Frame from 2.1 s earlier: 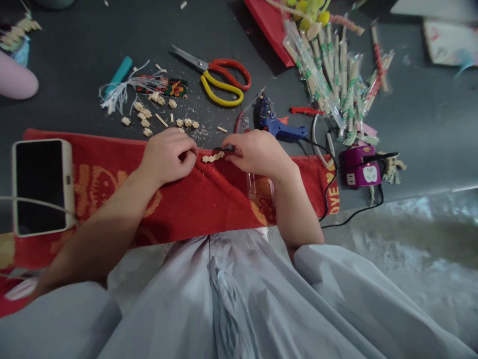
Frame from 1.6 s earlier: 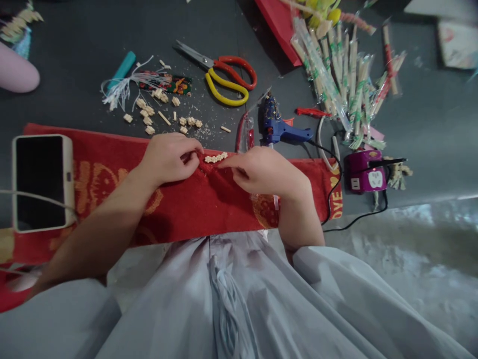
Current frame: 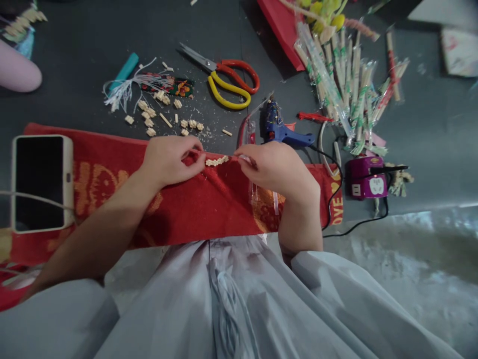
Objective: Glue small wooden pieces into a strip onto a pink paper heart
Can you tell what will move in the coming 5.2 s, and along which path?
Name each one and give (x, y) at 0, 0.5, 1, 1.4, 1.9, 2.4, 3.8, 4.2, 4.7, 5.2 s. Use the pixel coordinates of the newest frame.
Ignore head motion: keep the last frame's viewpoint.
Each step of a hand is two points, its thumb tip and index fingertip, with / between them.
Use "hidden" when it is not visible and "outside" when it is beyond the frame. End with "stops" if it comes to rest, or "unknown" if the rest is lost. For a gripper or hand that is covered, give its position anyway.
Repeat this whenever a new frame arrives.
small wooden piece: (184, 132) (185, 133) (192, 127) (209, 148) (212, 154) (215, 154) (216, 152) (226, 140) (245, 127) (233, 156)
left hand: (199, 156)/(197, 154) (185, 134)/(179, 132) (190, 131)/(190, 132) (204, 150)/(209, 148) (215, 159)/(208, 159) (213, 157)/(213, 157) (214, 155)/(213, 156) (213, 154)/(213, 155) (206, 151)/(210, 152) (206, 159)/(210, 150)
right hand: (244, 158)/(236, 158) (239, 157)/(235, 158) (235, 152)/(230, 154) (217, 152)/(210, 141) (218, 154)/(206, 148) (216, 158)/(210, 149) (217, 155)/(208, 147) (222, 143)/(213, 139) (243, 121)/(222, 132) (237, 158)/(230, 158)

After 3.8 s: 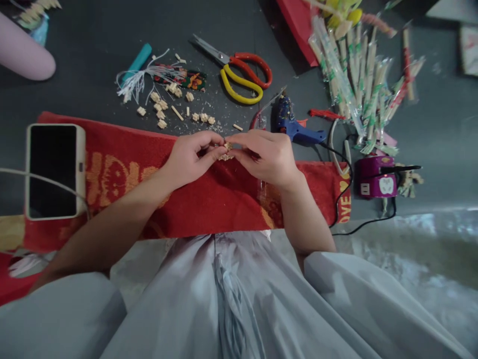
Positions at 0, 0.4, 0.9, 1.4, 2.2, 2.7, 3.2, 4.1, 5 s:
small wooden piece: (227, 146) (240, 133) (260, 120) (243, 151) stops
left hand: (226, 149)/(223, 150) (224, 147)/(224, 149) (217, 144)/(221, 146) (216, 154)/(220, 145) (220, 158)/(222, 155) stops
right hand: (229, 149)/(219, 141) (237, 136)/(226, 133) (260, 113)/(235, 126) (247, 153)/(240, 153) (248, 151)/(239, 152) (249, 151)/(239, 152) (249, 151)/(240, 154) (245, 171)/(231, 170) (246, 186)/(224, 162)

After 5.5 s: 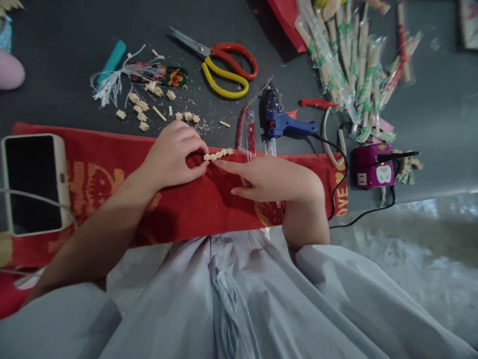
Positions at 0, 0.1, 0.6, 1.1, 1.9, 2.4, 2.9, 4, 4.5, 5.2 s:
right hand: (235, 187)/(210, 161) (235, 187)/(210, 160) (240, 179)/(221, 152) (245, 176)/(226, 151) (239, 154)/(231, 142) (238, 150)/(231, 151) (237, 150)/(230, 149) (235, 150)/(227, 154) (237, 151)/(229, 147) (237, 149)/(230, 150)

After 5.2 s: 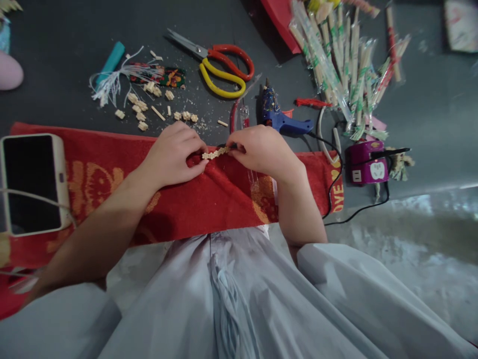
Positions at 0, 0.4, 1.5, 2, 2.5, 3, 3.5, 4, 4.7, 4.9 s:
right hand: (235, 148)/(228, 149) (235, 147)/(228, 149) (245, 130)/(232, 136) (248, 130)/(235, 134) (246, 130)/(236, 136) (246, 131)/(238, 138) (247, 132)/(238, 138) (273, 114)/(257, 117) (286, 131)/(282, 111) (282, 128)/(280, 111)

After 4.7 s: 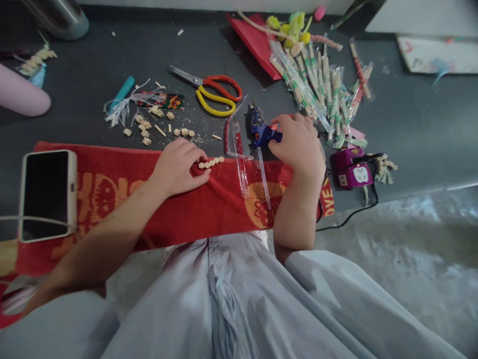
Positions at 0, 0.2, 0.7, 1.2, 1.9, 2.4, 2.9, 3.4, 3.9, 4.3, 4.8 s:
strip of glued wooden pieces: (209, 164) (210, 163) (211, 163) (210, 163) (209, 163) (210, 163) (211, 163) (197, 152) (187, 141) stops
blue hot glue gun: (262, 133) (263, 132) (262, 131) (267, 124) (262, 115) (256, 111) (260, 108) (255, 111) (246, 122) stops
left hand: (206, 168)/(204, 164) (210, 167)/(207, 162) (214, 165)/(211, 160) (213, 164)/(211, 161) (215, 167)/(211, 161) (212, 168)/(210, 160) (216, 165)/(213, 160) (205, 149)/(203, 148) (191, 142)/(191, 138) stops
right hand: (275, 142)/(270, 126) (271, 140)/(268, 126) (272, 141)/(266, 126) (274, 139)/(268, 123) (267, 134)/(257, 116) (247, 134)/(254, 121) (243, 123)/(255, 142) (241, 128)/(246, 145) (237, 138)/(255, 159) stops

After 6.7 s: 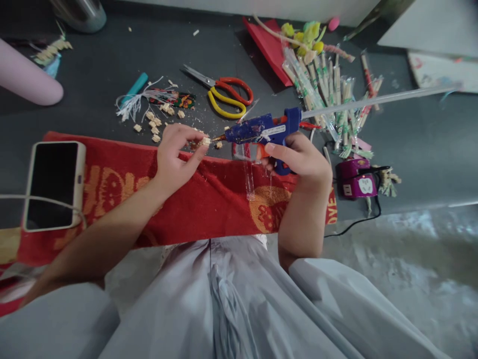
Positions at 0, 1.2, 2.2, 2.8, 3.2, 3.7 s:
strip of glued wooden pieces: (199, 143) (203, 157) (207, 164) stops
small wooden piece: (219, 145) (219, 145) (221, 161) stops
blue hot glue gun: (267, 130) (281, 137) stops
left hand: (205, 145)/(205, 141) (209, 156)/(208, 156) (214, 164)/(213, 164) (214, 166)/(213, 165) (214, 167)/(213, 166) (215, 161)/(213, 161)
right hand: (258, 144)/(263, 162) (224, 149)/(219, 142) (225, 159)/(220, 164) stops

